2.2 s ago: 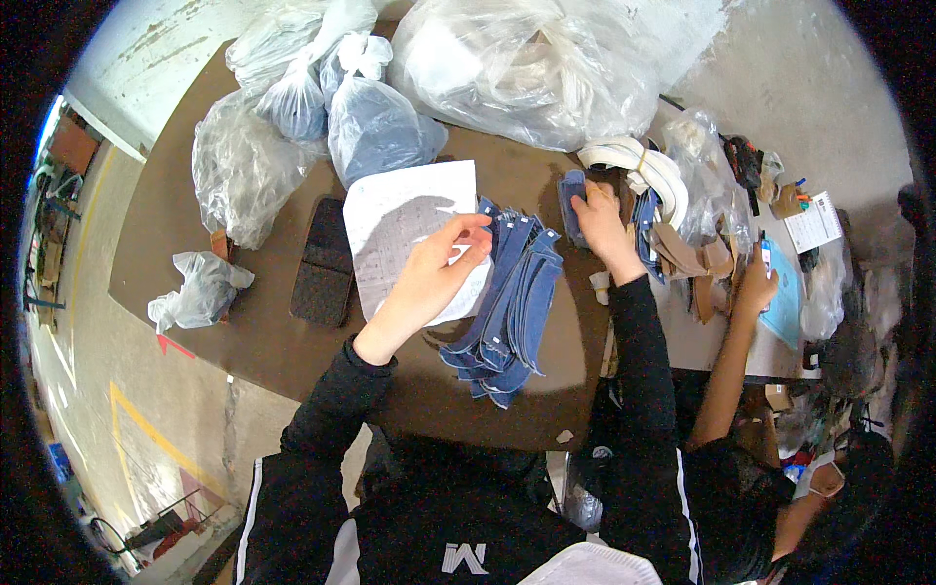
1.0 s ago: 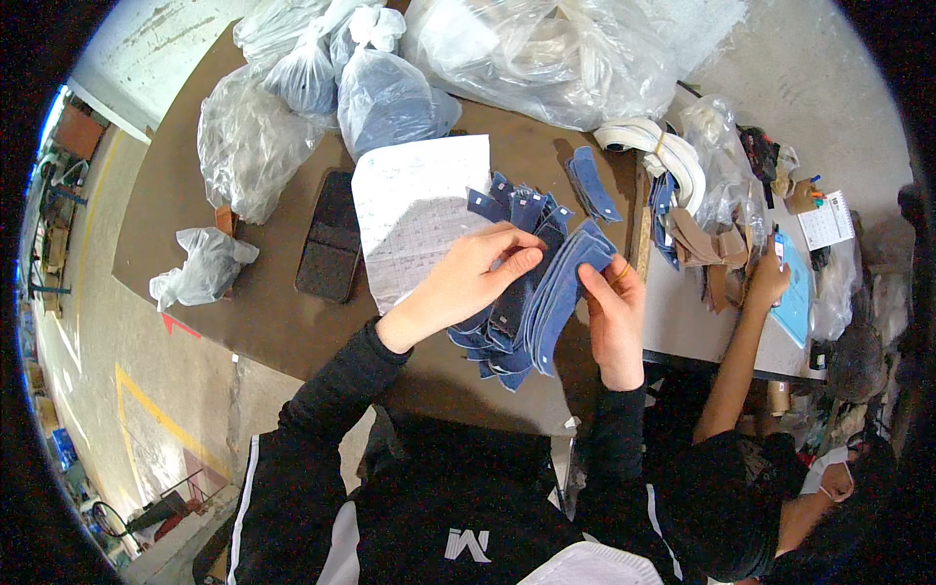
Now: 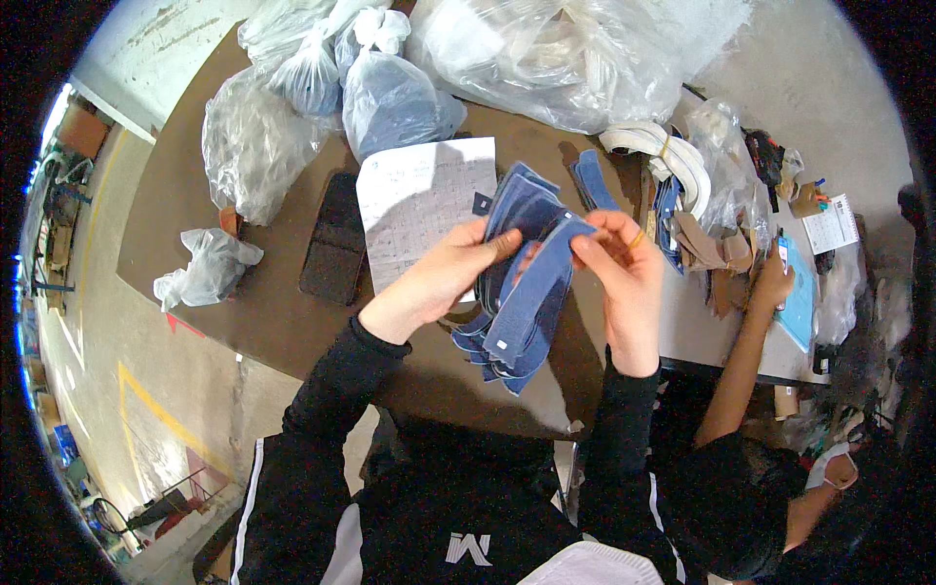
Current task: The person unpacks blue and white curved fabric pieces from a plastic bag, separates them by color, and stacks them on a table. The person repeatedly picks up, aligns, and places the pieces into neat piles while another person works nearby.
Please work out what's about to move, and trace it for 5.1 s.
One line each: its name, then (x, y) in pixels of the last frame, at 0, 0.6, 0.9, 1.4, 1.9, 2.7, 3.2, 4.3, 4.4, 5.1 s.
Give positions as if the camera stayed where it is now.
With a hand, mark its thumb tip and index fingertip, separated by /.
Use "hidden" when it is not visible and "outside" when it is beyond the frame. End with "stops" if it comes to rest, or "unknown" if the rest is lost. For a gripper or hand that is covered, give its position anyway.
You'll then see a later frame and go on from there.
stack of medium blue fabric pieces: (512, 241) (506, 235) (507, 229) (510, 226) (517, 229) (519, 234) (517, 252) (500, 224) (508, 233) (587, 192)
left hand: (516, 229)/(537, 233) (519, 248)/(526, 232) (507, 226)/(515, 217) (510, 224)/(523, 218) (497, 214)/(514, 216) (499, 209)/(511, 211) (510, 231)/(524, 235) (482, 198)/(502, 193) (486, 210)/(495, 189) (466, 178)/(490, 178)
right hand: (574, 241)/(579, 223) (526, 231)/(540, 229) (562, 223)/(564, 214) (574, 217)/(576, 189) (565, 221)/(552, 206) (551, 224)/(545, 205) (542, 221)/(532, 194) (562, 220)/(554, 193) (525, 236)/(530, 197) (607, 204)/(618, 173)

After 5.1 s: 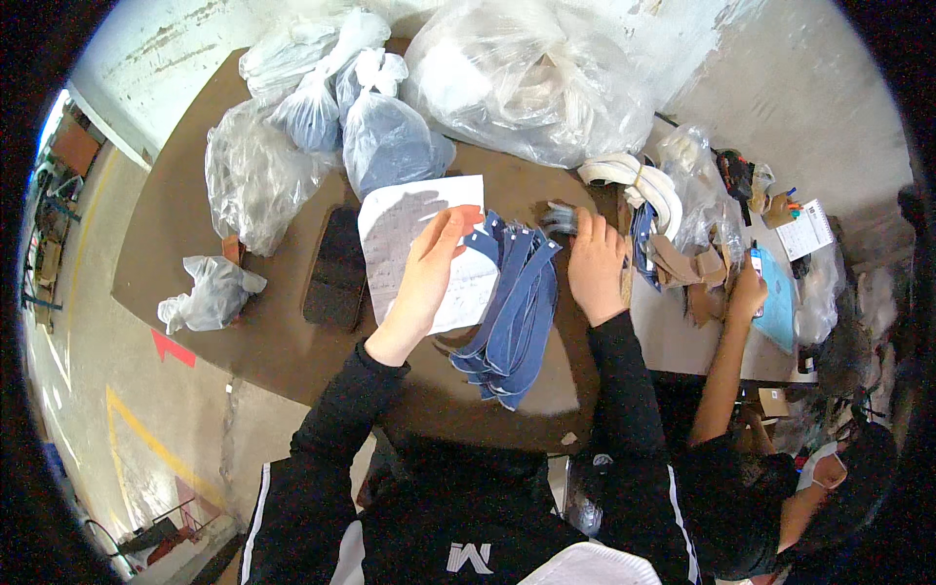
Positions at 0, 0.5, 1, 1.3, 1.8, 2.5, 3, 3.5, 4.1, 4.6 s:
stack of medium blue fabric pieces: (565, 222) (581, 229) stops
stack of long blue fabric strips: (512, 304) (512, 304) (512, 304) (506, 307) (508, 301) (502, 296) (490, 290) (494, 288) (495, 290) (471, 284)
left hand: (455, 215)/(476, 213) (499, 280)/(482, 264) (504, 311)/(490, 280) (497, 303)/(490, 277) (502, 300)/(493, 262) (490, 294)/(491, 286) (500, 275)/(494, 268) (498, 263)/(489, 260) (495, 256)/(512, 257) (473, 239)/(496, 246)
right hand: (583, 232)/(593, 202) (589, 219)/(593, 207) (557, 279)/(560, 266) (524, 273)/(546, 230) (524, 257)/(530, 232) (518, 302)/(527, 278) (502, 297)/(511, 255) (501, 298)/(513, 263) (498, 297)/(532, 240) (508, 285)/(511, 253)

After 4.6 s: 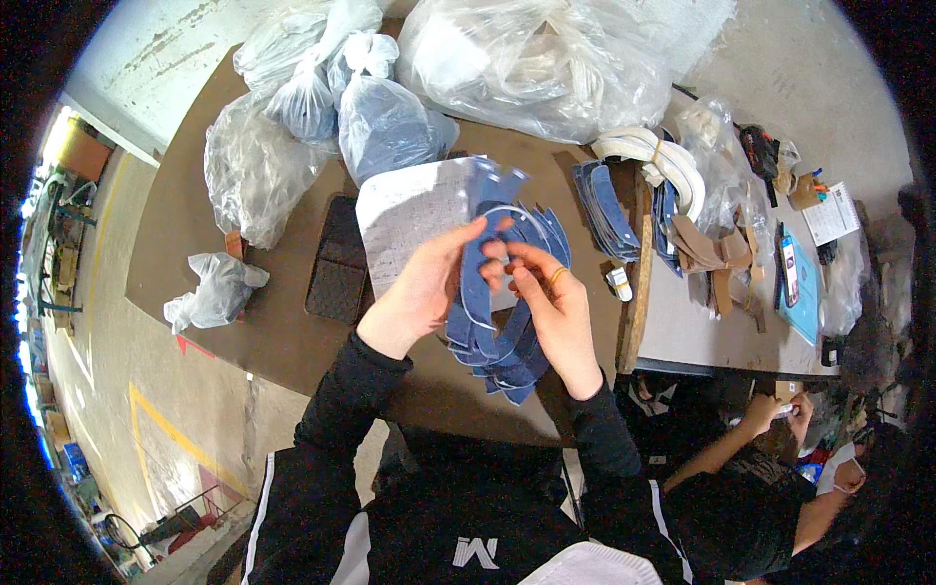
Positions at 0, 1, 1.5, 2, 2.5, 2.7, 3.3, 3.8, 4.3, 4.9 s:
stack of long blue fabric strips: (477, 271) (515, 293) (509, 307) (543, 312) (522, 312) (528, 313) (527, 297) (499, 272) (484, 287) (488, 293)
left hand: (480, 221)/(506, 228) (522, 264)/(540, 263) (533, 315)/(528, 301) (506, 314)/(524, 290) (496, 322)/(520, 284) (491, 320)/(523, 287) (486, 286)/(491, 261) (473, 220)/(508, 207) (479, 223)/(512, 228) (480, 230)/(514, 245)
right hand: (519, 270)/(522, 235) (542, 250)/(537, 249) (529, 301)/(554, 222) (572, 345)/(583, 313) (561, 349)/(569, 313) (564, 344)/(570, 306) (568, 341)/(564, 320) (520, 315)/(506, 303) (511, 226)/(513, 195) (512, 242)/(518, 223)

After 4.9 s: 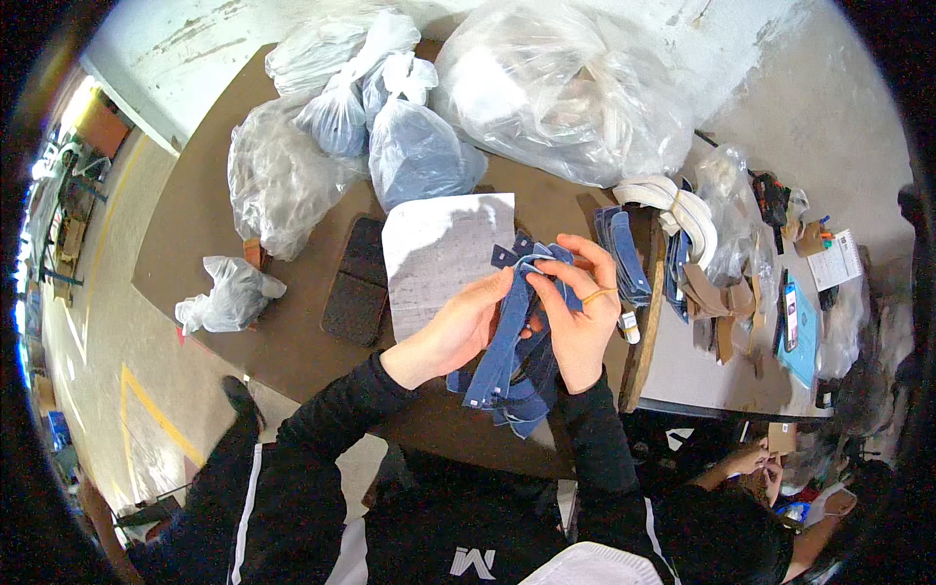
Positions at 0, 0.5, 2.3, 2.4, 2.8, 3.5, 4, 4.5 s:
left hand: (503, 268)/(533, 284) (507, 274)/(541, 275) (504, 280)/(526, 262) (505, 281)/(528, 265) (506, 281)/(536, 272) (496, 273)/(520, 271) stops
right hand: (533, 281)/(541, 265) (541, 283)/(550, 271) (535, 303)/(544, 291) (536, 301)/(545, 289) (546, 287)/(558, 263) (534, 296)/(543, 290) (537, 292)/(547, 280) (534, 294)/(543, 276)

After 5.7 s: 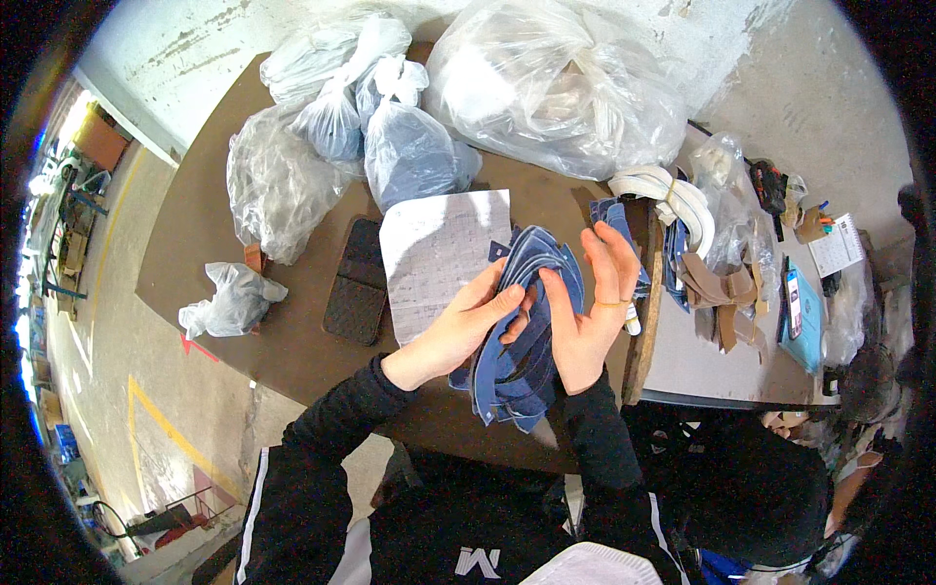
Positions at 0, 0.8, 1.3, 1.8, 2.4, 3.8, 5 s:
stack of long blue fabric strips: (500, 314) (502, 315) (503, 315) (503, 316) (507, 316) (509, 292) (509, 308)
left hand: (514, 281)/(535, 274) (510, 275)/(535, 288) (507, 270)/(529, 283) (509, 272)/(533, 284) (514, 278)/(536, 291) (518, 290)/(529, 281) (525, 300)/(537, 303)
right hand: (550, 268)/(571, 235) (548, 273)/(558, 256) (552, 269)/(567, 249) (552, 269)/(557, 248) (565, 262)/(570, 250) (534, 275)/(545, 270) (546, 276)/(562, 234)

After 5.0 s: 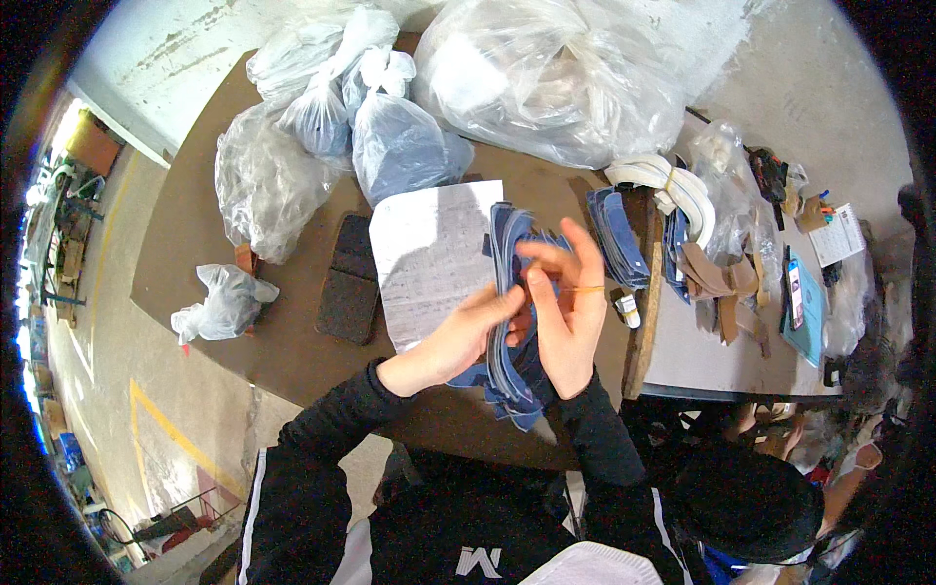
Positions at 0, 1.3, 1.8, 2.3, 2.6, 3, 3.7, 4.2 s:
stack of long blue fabric strips: (503, 304) (553, 222) (560, 244) stops
bunch of large curved blue fabric pieces: (526, 373) (526, 373) (533, 319) (535, 331) (532, 359) (596, 360) (500, 266) (497, 274)
white paper sheet with writing: (433, 260) (433, 260) (433, 260) (427, 279) (415, 284) (415, 288) (397, 312) (390, 317)
left hand: (520, 294)/(533, 297) (519, 324)/(515, 316) (522, 332)/(526, 331) (524, 342)/(520, 345) (505, 327)/(499, 333) (503, 338)/(506, 354) (487, 256)/(505, 247) (490, 275)/(509, 255)
right hand: (541, 269)/(557, 226) (562, 214)/(570, 191) (536, 342)/(566, 327) (531, 359)/(553, 336) (538, 364)/(542, 340) (595, 387)/(590, 364) (547, 268)/(549, 248) (526, 281)/(533, 256)

